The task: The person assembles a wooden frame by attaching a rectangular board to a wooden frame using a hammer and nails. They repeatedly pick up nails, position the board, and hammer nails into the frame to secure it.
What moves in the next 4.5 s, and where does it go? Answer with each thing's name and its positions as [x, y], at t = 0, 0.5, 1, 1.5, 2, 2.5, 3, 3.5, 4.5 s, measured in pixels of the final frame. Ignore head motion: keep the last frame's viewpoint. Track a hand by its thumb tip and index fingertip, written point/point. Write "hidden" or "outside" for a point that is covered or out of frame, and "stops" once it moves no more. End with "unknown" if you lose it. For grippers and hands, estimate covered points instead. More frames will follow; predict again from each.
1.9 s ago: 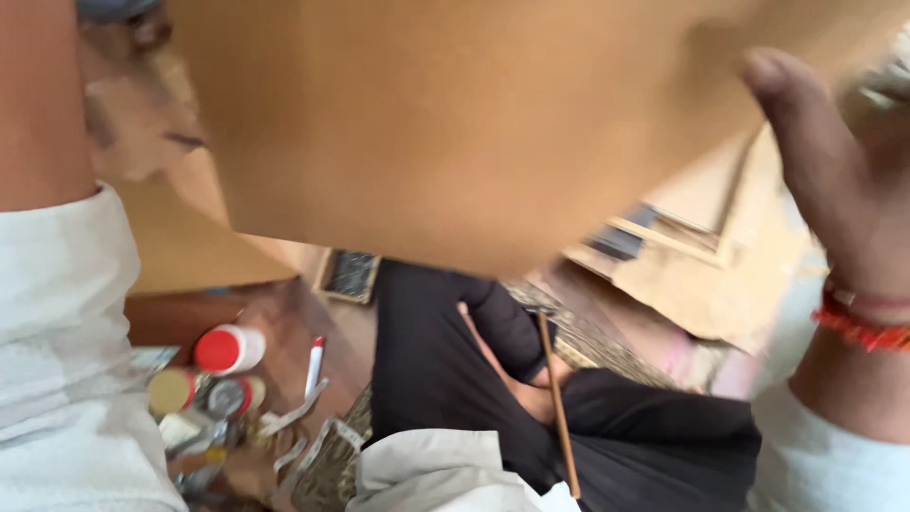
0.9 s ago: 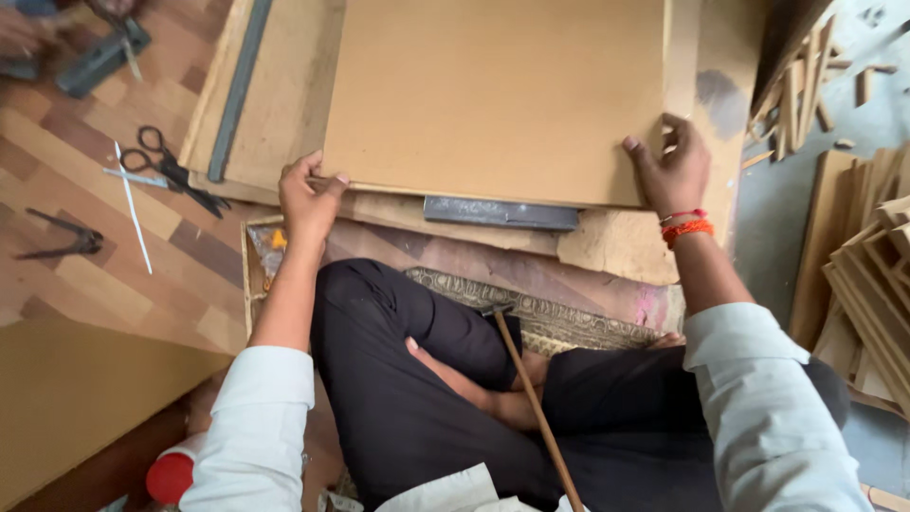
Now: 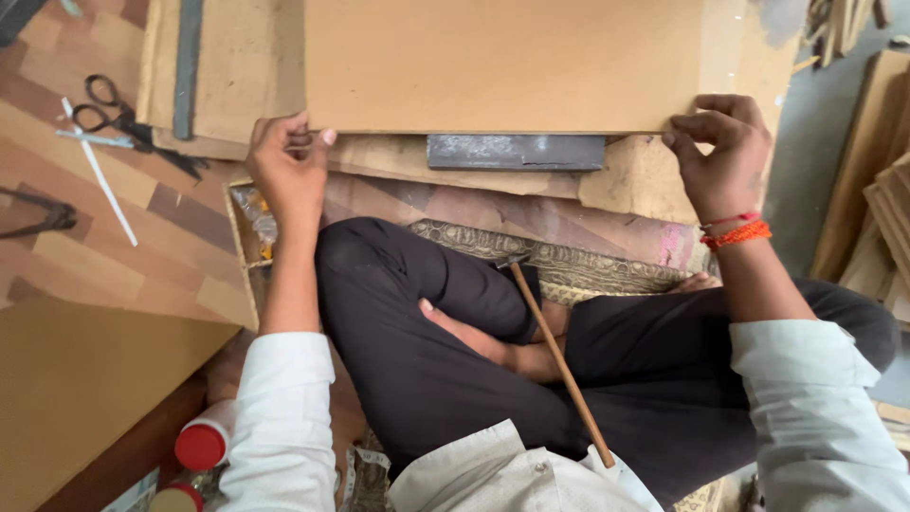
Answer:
rectangular brown board: [503, 60] [439, 49] [374, 81] [371, 80] [362, 79] [370, 51] [364, 69] [352, 59] [326, 14]
wooden-handled hammer: [559, 358] [559, 358] [559, 358] [559, 358] [559, 358] [555, 363] [589, 199] [580, 194] [584, 211]
left hand: [331, 131]/[307, 111] [240, 106]/[212, 85] [293, 311]/[286, 298] [297, 299]/[290, 289] [370, 186]/[367, 175] [513, 134]/[507, 126] [515, 136]/[509, 128] [485, 126]/[501, 98] [192, 41]/[157, 4]
right hand: [671, 139]/[677, 125] [576, 139]/[581, 126] [568, 140]/[557, 139] [560, 141]/[552, 136] [537, 140]/[530, 132] [533, 345]/[539, 288] [606, 284]/[615, 241] [605, 276]/[611, 240] [609, 278]/[604, 223]

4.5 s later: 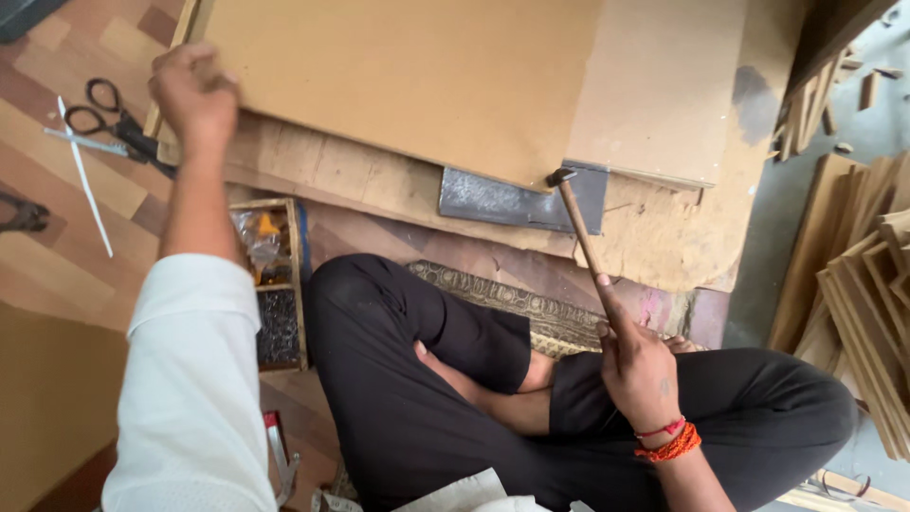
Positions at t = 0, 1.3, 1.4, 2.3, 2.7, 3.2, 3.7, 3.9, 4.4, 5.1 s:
rectangular brown board: [398, 68] [602, 158] [602, 158] [602, 158] [602, 158] [605, 150] [610, 143] [610, 139] [588, 153] [588, 153]
wooden-handled hammer: [594, 267] [546, 256] [544, 254] [542, 251] [541, 251] [526, 240] [529, 259] [563, 281] [586, 279] [574, 282]
left hand: [231, 60]/[205, 22] [299, 249]/[288, 243] [278, 298]/[273, 296] [273, 289]/[271, 280] [466, 185]/[461, 179] [467, 185]/[459, 177] [449, 171]/[451, 151] [445, 173]/[448, 147] [384, 186]/[359, 144] [278, 319]/[273, 316]
right hand: [605, 330]/[606, 279] [557, 313]/[558, 269] [556, 313]/[558, 266] [553, 314]/[556, 268] [557, 315]/[557, 271] [559, 323]/[559, 288] [558, 318]/[555, 275] [565, 326]/[563, 290] [597, 342]/[603, 301] [586, 343]/[593, 304]

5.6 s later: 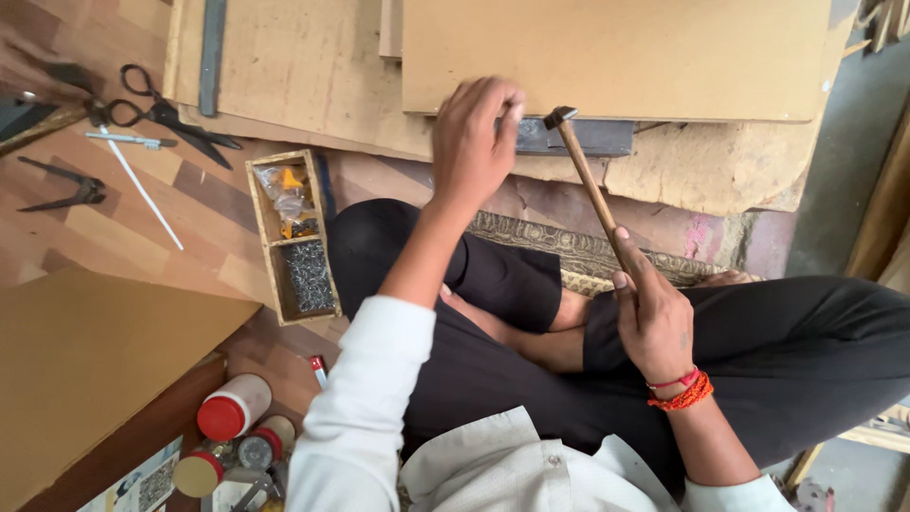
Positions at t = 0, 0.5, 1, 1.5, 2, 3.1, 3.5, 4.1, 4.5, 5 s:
rectangular brown board: [611, 57] [613, 59] [608, 52] [602, 42] [537, 55] [537, 55] [534, 50] stops
wooden-handled hammer: [599, 203] [601, 167] [590, 193] [607, 196] [625, 239] [616, 195] [617, 196] [616, 186] [623, 194] [673, 191]
left hand: [514, 112]/[513, 104] [520, 119]/[518, 97] [506, 115]/[503, 113] [448, 105]/[437, 95] [301, 151]/[281, 151] [391, 166]/[389, 151] [542, 110]/[535, 103] [513, 108]/[533, 58] [513, 110]/[536, 64] [318, 288]/[313, 271]
right hand: [619, 272]/[625, 231] [630, 261]/[637, 224] [625, 266]/[618, 220] [619, 271]/[622, 225] [638, 312]/[646, 268] [626, 265]/[634, 221] [636, 265]/[642, 225] [641, 271]/[641, 224] [648, 273]/[649, 228] [686, 264]/[694, 214]

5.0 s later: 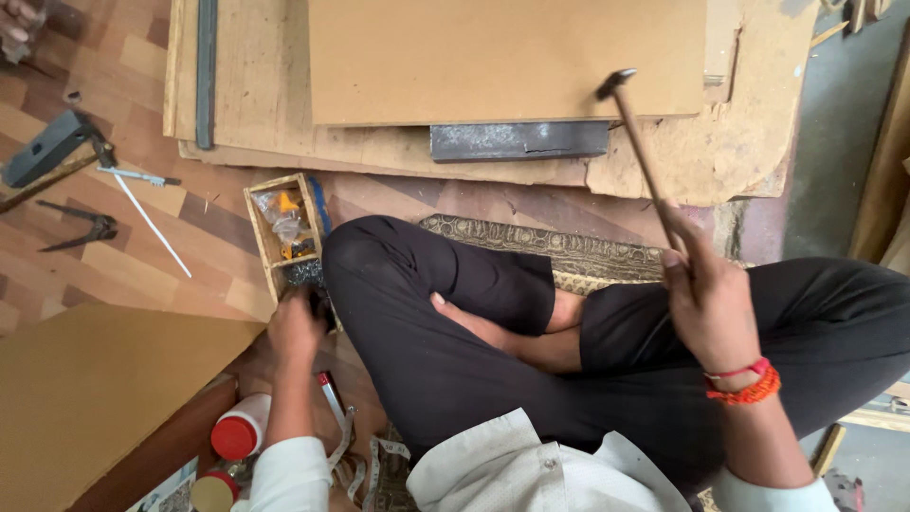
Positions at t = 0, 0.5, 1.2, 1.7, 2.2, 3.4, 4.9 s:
rectangular brown board: [506, 57] [506, 57] [429, 51] [432, 47] [429, 42] [541, 1] [412, 51]
wooden-handled hammer: [654, 185] [721, 186] [649, 166] [603, 172] [591, 219] [571, 343] [571, 343]
left hand: [321, 304]/[316, 288] [282, 250]/[276, 248] [526, 109]/[514, 104] [496, 99]/[521, 58] [494, 102]/[516, 50] [327, 61]/[291, 14] [305, 277]/[300, 281]
right hand: [670, 255]/[673, 205] [723, 251]/[730, 199] [664, 253]/[670, 207] [646, 252]/[644, 208] [618, 299]/[613, 247] [679, 171]/[691, 137] [543, 139]/[543, 126]

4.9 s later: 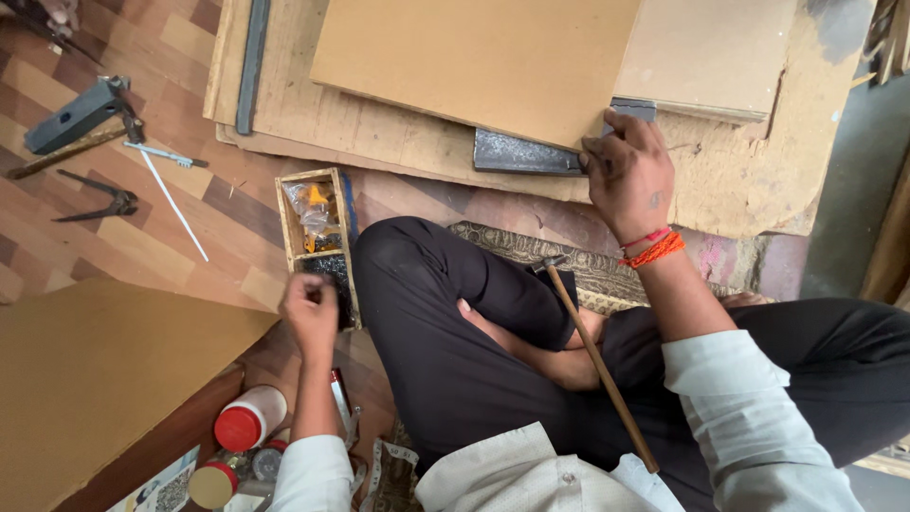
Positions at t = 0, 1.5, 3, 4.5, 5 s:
rectangular brown board: [476, 60] [458, 71] [521, 54] outside outside
wooden-handled hammer: [600, 364] [637, 221] [671, 243] [619, 250] [630, 256]
left hand: [330, 272]/[325, 276] [561, 151]/[553, 145] [384, 117]/[357, 82] [322, 215]/[309, 211] unknown
right hand: [588, 157]/[589, 144] [643, 306]/[652, 267] [660, 306]/[686, 264] [618, 318]/[629, 269] [611, 316]/[628, 266]

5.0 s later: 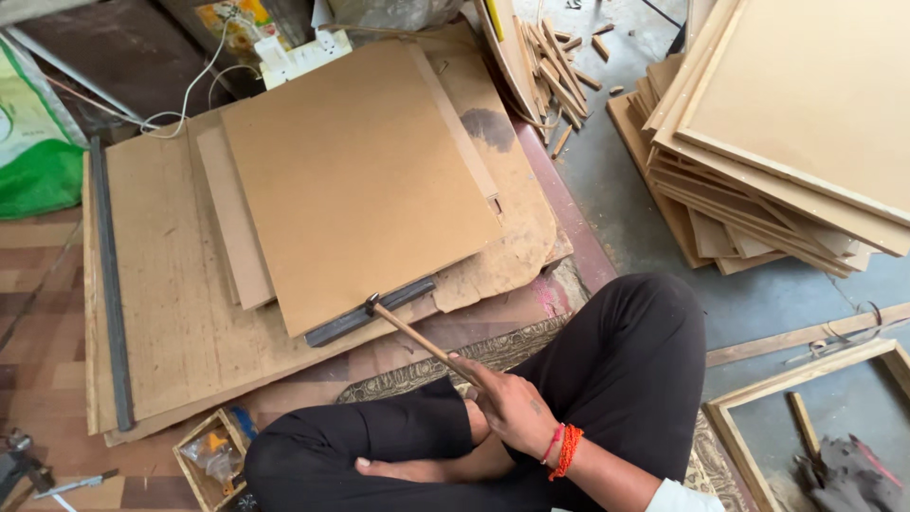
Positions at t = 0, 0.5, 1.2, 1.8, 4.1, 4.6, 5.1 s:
rectangular brown board: [358, 182] [358, 182] [381, 221] [381, 224] [346, 191] stops
wooden-handled hammer: [434, 348] [435, 346] [391, 336] [383, 324] [436, 341] [444, 327] [462, 318]
right hand: [469, 396]/[454, 352] [478, 395]/[457, 352] [444, 375]/[421, 347] [438, 367]/[414, 341] [479, 403]/[462, 355] [487, 390]/[474, 343] [514, 376]/[492, 329]

